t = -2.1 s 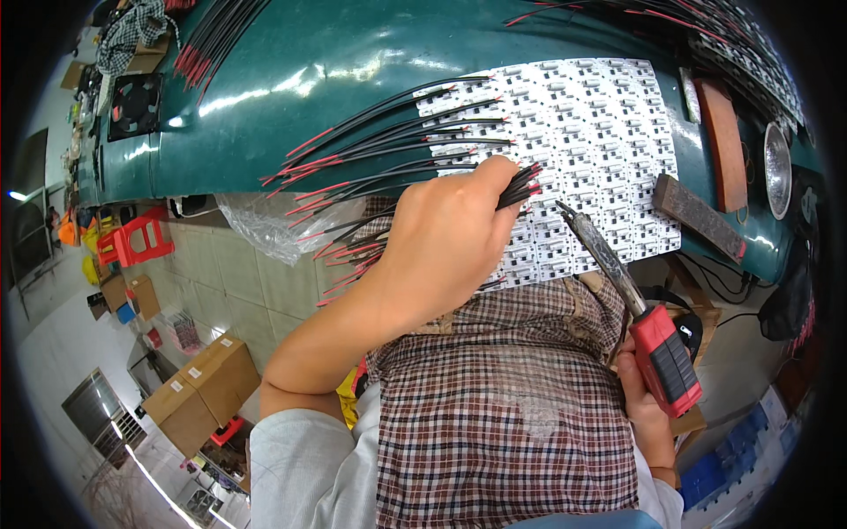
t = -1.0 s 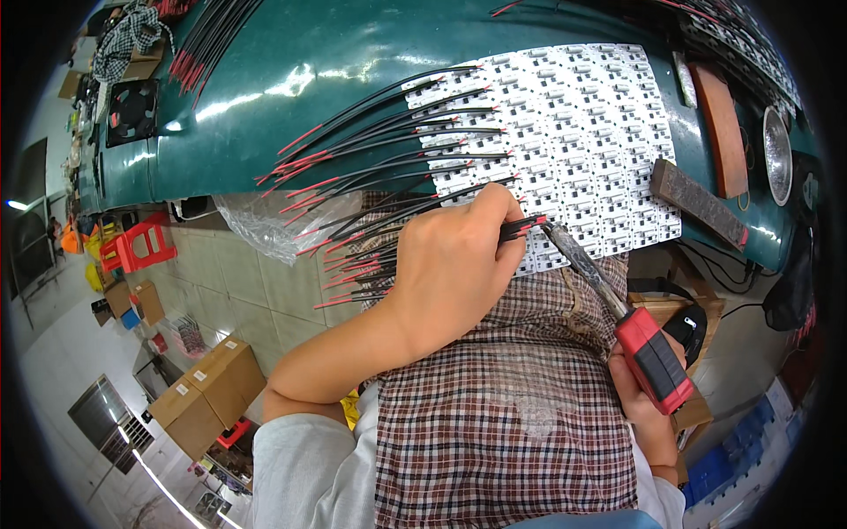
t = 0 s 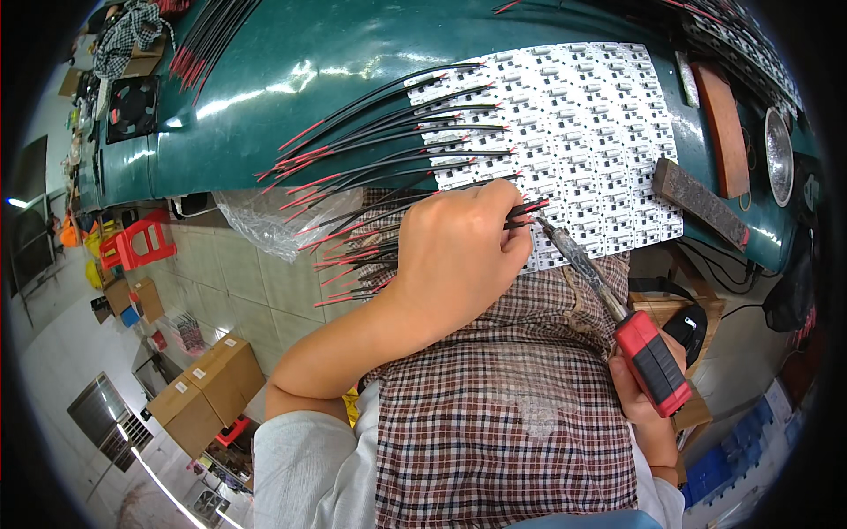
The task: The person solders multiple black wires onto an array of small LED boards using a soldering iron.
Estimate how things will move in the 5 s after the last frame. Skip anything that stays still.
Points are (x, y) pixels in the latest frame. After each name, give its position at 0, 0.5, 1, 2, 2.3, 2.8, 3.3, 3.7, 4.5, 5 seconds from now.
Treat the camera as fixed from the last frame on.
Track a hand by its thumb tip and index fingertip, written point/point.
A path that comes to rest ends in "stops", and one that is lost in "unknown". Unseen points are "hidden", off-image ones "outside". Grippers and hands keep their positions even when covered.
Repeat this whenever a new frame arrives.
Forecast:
red soldering iron: (635, 331) (644, 330) (655, 326) (640, 337) (633, 332) (631, 330) (632, 333) (638, 337) (657, 334) (651, 346)
thin bunch of black wires with red tips: (443, 238) (446, 237) (439, 230) (442, 264) (445, 264) (445, 259) (444, 245) (447, 243) (421, 211) (445, 265)
left hand: (514, 220)/(507, 216) (517, 218)/(508, 215) (512, 201)/(510, 197) (502, 250)/(508, 235) (506, 248)/(509, 236) (512, 243)/(511, 237) (518, 229)/(512, 223) (519, 227)/(512, 222) (489, 166)/(483, 158) (515, 250)/(511, 242)
right hand: (605, 362)/(621, 345) (615, 359)/(630, 342) (616, 358)/(630, 338) (610, 370)/(626, 347) (606, 367)/(621, 347) (604, 363)/(620, 350) (605, 365)/(621, 350) (609, 366)/(624, 351) (616, 365)/(632, 347) (618, 374)/(634, 353)

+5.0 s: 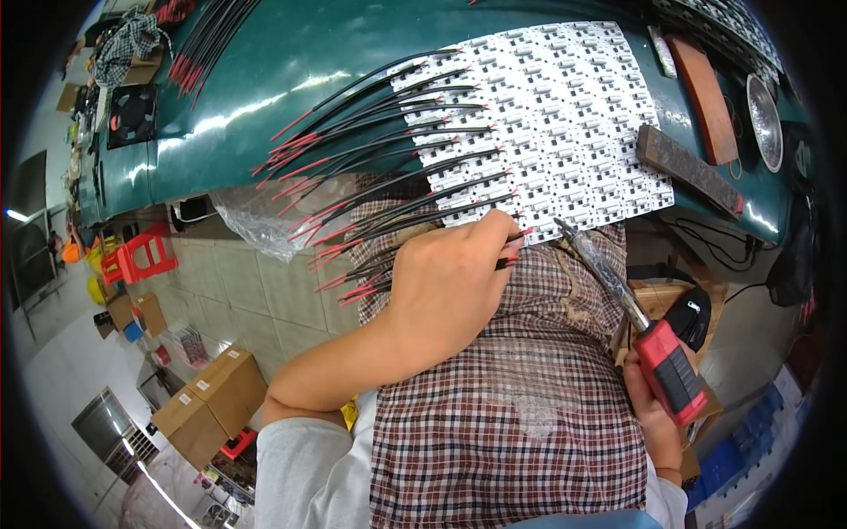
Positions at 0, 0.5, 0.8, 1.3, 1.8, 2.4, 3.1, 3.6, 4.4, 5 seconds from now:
red soldering iron: (654, 339) (633, 329) (629, 322) (633, 329) (644, 332) (682, 295) (659, 190) (661, 212) (667, 227) (689, 232)
thin bunch of black wires with red tips: (437, 266) (443, 262) (444, 261) (444, 254) (446, 251) (408, 207) (395, 134) (399, 143) (402, 139) (394, 138)
left hand: (507, 247)/(503, 239) (508, 247)/(507, 235) (508, 244)/(505, 233) (514, 234)/(506, 233) (514, 235)/(506, 233) (481, 156)/(477, 160) (489, 91)/(471, 86) (500, 103)/(487, 95) (501, 102)/(487, 99) (486, 96)/(474, 87)
right hand: (621, 369)/(637, 346) (608, 365)/(620, 345) (605, 361)/(618, 343) (607, 363)/(621, 346) (615, 360)/(631, 345) (642, 335)/(652, 320) (633, 251)/(641, 218) (632, 275)/(640, 243) (640, 283)/(649, 254) (652, 289)/(660, 268)

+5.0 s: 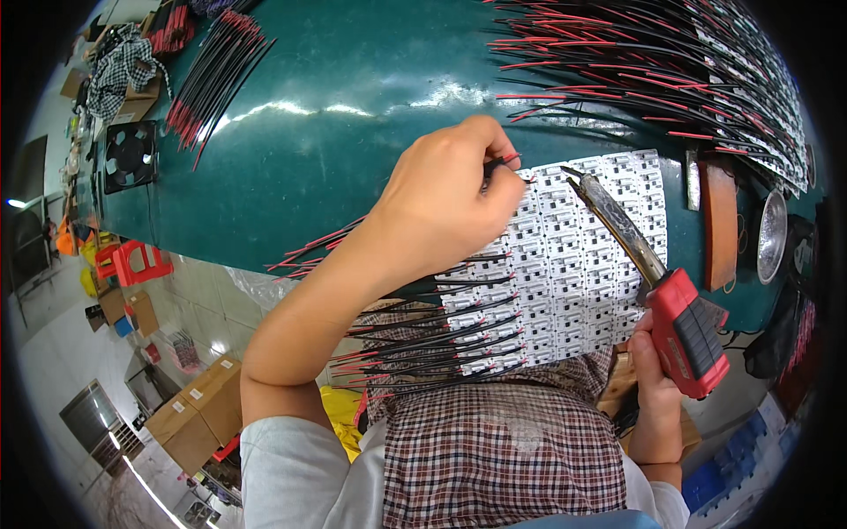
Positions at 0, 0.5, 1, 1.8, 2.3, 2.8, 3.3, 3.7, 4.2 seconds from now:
red soldering iron: (667, 294) (676, 310) (646, 315) (653, 312) (645, 305) (648, 309) (655, 313) (669, 309) (653, 328)
thin bunch of black wires with red tips: (423, 205) (431, 222) (441, 223) (445, 214) (445, 212) (438, 206) (445, 207) (445, 206) (441, 229)
left hand: (508, 175)/(497, 162) (521, 190)/(513, 179) (523, 207)/(511, 200) (526, 203)/(512, 197) (524, 200)/(513, 198) (525, 196)/(510, 191) (526, 201)/(507, 200) (534, 193)/(518, 182) (529, 214)/(522, 207)
right hand: (629, 339)/(638, 322) (637, 352)/(650, 331) (612, 357)/(622, 331) (615, 355)/(627, 332) (611, 345)/(622, 320) (613, 353)/(624, 333) (617, 353)/(628, 333) (632, 346)/(639, 334) (615, 367)/(628, 344)

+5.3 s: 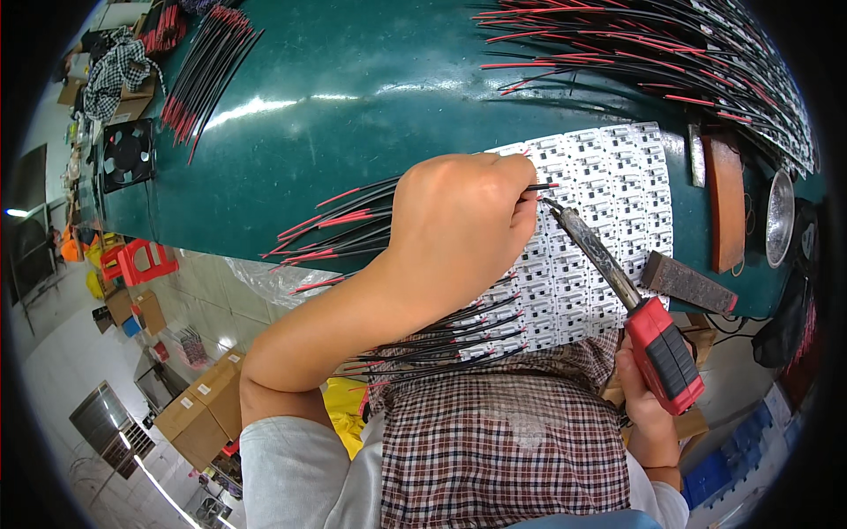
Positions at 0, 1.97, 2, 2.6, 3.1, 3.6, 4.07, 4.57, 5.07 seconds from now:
red soldering iron: (646, 320) (647, 332) (647, 332) (648, 331) (645, 332) (644, 332) (657, 332) (697, 359) hidden
thin bunch of black wires with red tips: (437, 212) (438, 241) (438, 241) (439, 238) (438, 240) (437, 227) (438, 224) hidden hidden
left hand: (521, 199)/(515, 189) (528, 218)/(520, 217) (528, 219)/(522, 217) (530, 220)/(526, 219) (526, 221)/(520, 221) (523, 216)/(518, 214) (525, 214)/(520, 212) (356, 81)/(353, 52) (234, 79)/(227, 62)
right hand: (614, 357)/(625, 334) (613, 367)/(627, 342) (612, 366)/(626, 342) (613, 367)/(627, 343) (613, 368)/(625, 343) (615, 366)/(626, 342) (617, 374)/(629, 351) (682, 371)/(696, 361) (792, 398)/(793, 400)

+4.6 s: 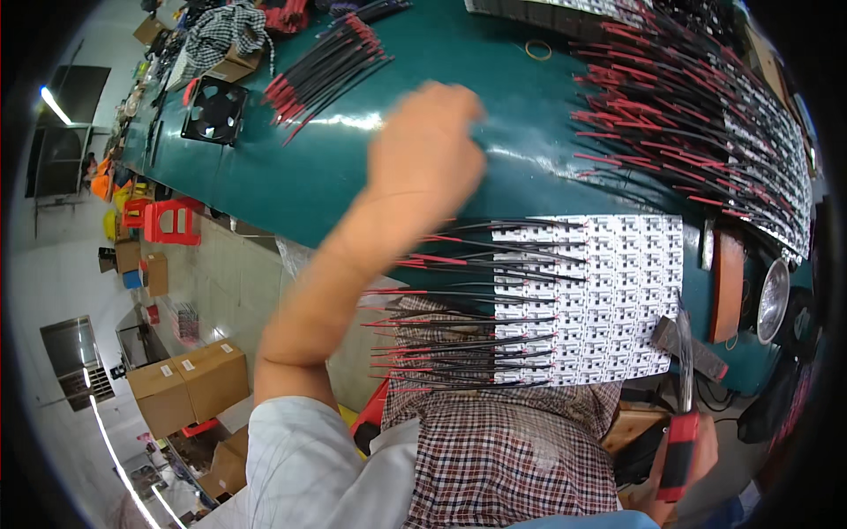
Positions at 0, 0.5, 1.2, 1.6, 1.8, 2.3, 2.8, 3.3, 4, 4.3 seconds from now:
red soldering iron: (684, 421) hidden (719, 403) (723, 395) (721, 400) (673, 396) (639, 396) stops
thick bunch of black wires with red tips: (328, 77) (315, 78) (275, 72) (298, 88) (303, 77) (510, 267) (528, 294) (526, 295) (531, 287) (533, 286)
left hand: (460, 139)/(466, 115) (333, 93)/(331, 74) (284, 39)/(285, 34) (289, 41)/(295, 36) (299, 31)/(309, 27) (557, 257)/(554, 234) (559, 298)/(565, 280) (556, 302)/(559, 281) (566, 297)/(561, 277) (570, 296)/(556, 282)

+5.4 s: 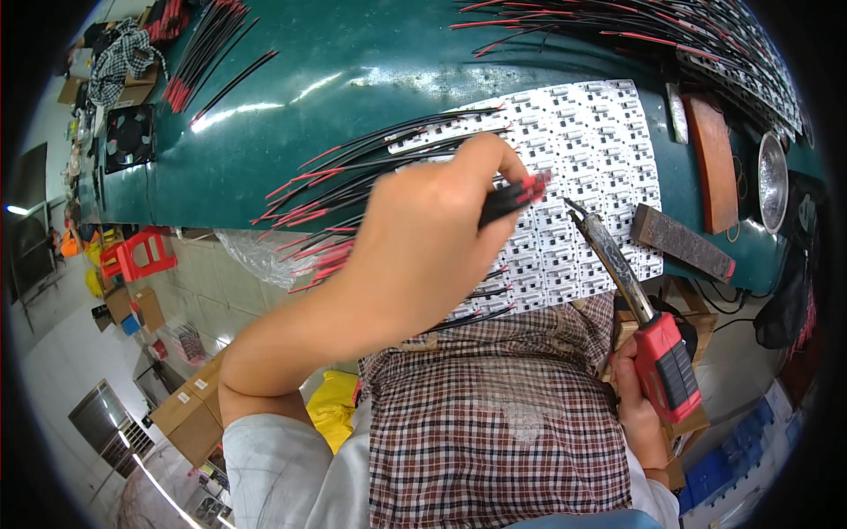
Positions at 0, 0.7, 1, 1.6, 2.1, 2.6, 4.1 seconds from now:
red soldering iron: (655, 332) (630, 329) (629, 331) (627, 334) (644, 336) (650, 338) (630, 341)
thick bunch of black wires with red tips: (437, 227) (450, 241) (452, 241) (451, 238) (450, 235) (431, 215) (458, 263)
left hand: (514, 204)/(507, 178) (515, 231)/(498, 220) (515, 234)/(499, 224) (515, 235)/(500, 219) (514, 232)/(502, 214) (500, 184)/(491, 170) (514, 246)/(502, 241)

